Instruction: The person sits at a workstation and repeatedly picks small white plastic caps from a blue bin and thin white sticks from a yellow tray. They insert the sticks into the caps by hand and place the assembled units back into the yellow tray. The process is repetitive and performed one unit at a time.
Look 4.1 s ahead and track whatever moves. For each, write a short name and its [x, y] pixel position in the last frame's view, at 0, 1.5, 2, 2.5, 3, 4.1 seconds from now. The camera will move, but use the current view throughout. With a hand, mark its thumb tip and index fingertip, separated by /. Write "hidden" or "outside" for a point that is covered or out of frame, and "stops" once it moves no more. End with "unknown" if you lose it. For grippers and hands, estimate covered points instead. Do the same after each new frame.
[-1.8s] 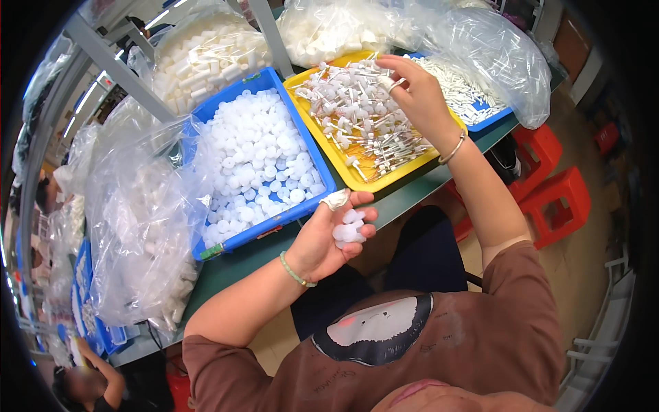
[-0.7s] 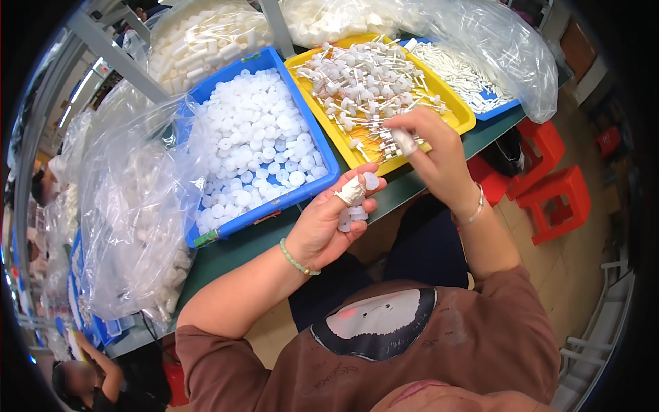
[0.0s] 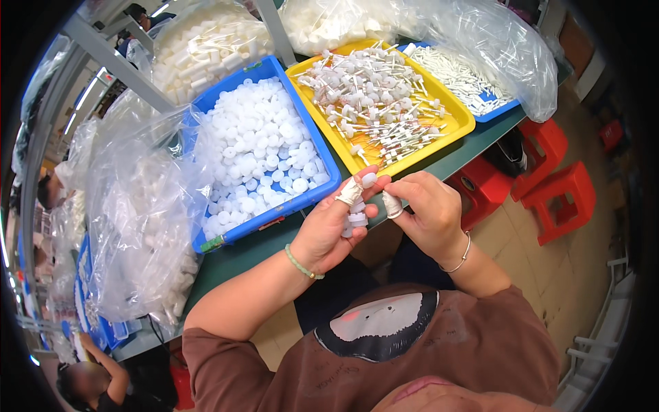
white plastic cap: [369, 180] [376, 194] [376, 192] [373, 191] [369, 189] [369, 186]
left hand: [356, 180]/[370, 169] [370, 195]/[381, 182] [372, 197]/[379, 183] [368, 195]/[377, 184] [367, 190]/[376, 182] [356, 186]/[369, 174]
right hand: [393, 198]/[394, 186] [391, 206]/[391, 191] [394, 202]/[390, 194] [387, 202]/[383, 200] [464, 103]/[460, 85] [414, 195]/[411, 178]

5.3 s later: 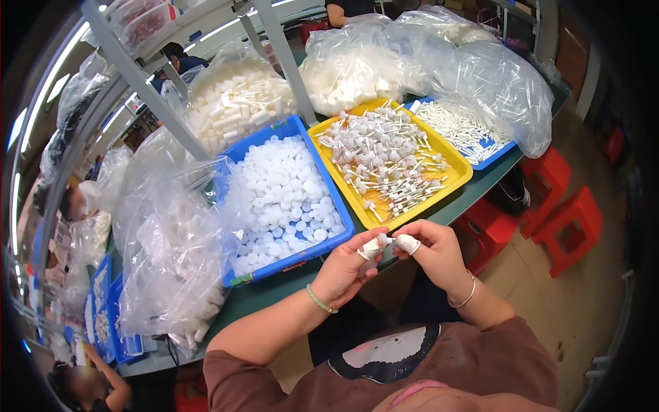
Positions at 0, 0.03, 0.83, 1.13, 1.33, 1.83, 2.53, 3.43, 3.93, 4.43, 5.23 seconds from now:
white plastic cap: hidden hidden [381, 248] [375, 240] [379, 239] stops
thin white stick with red wires: hidden hidden hidden hidden hidden hidden [407, 228] [402, 231] [403, 234] [401, 235] [391, 240]
right hand: [402, 247]/[399, 237] [402, 246]/[399, 237] [408, 167]/[398, 157] [413, 200]/[404, 191] [410, 197]/[403, 191] [408, 177]/[404, 167] [411, 240]/[415, 226] [410, 239]/[415, 229] [410, 242]/[414, 231] [407, 243]/[410, 227] [401, 253]/[394, 237]

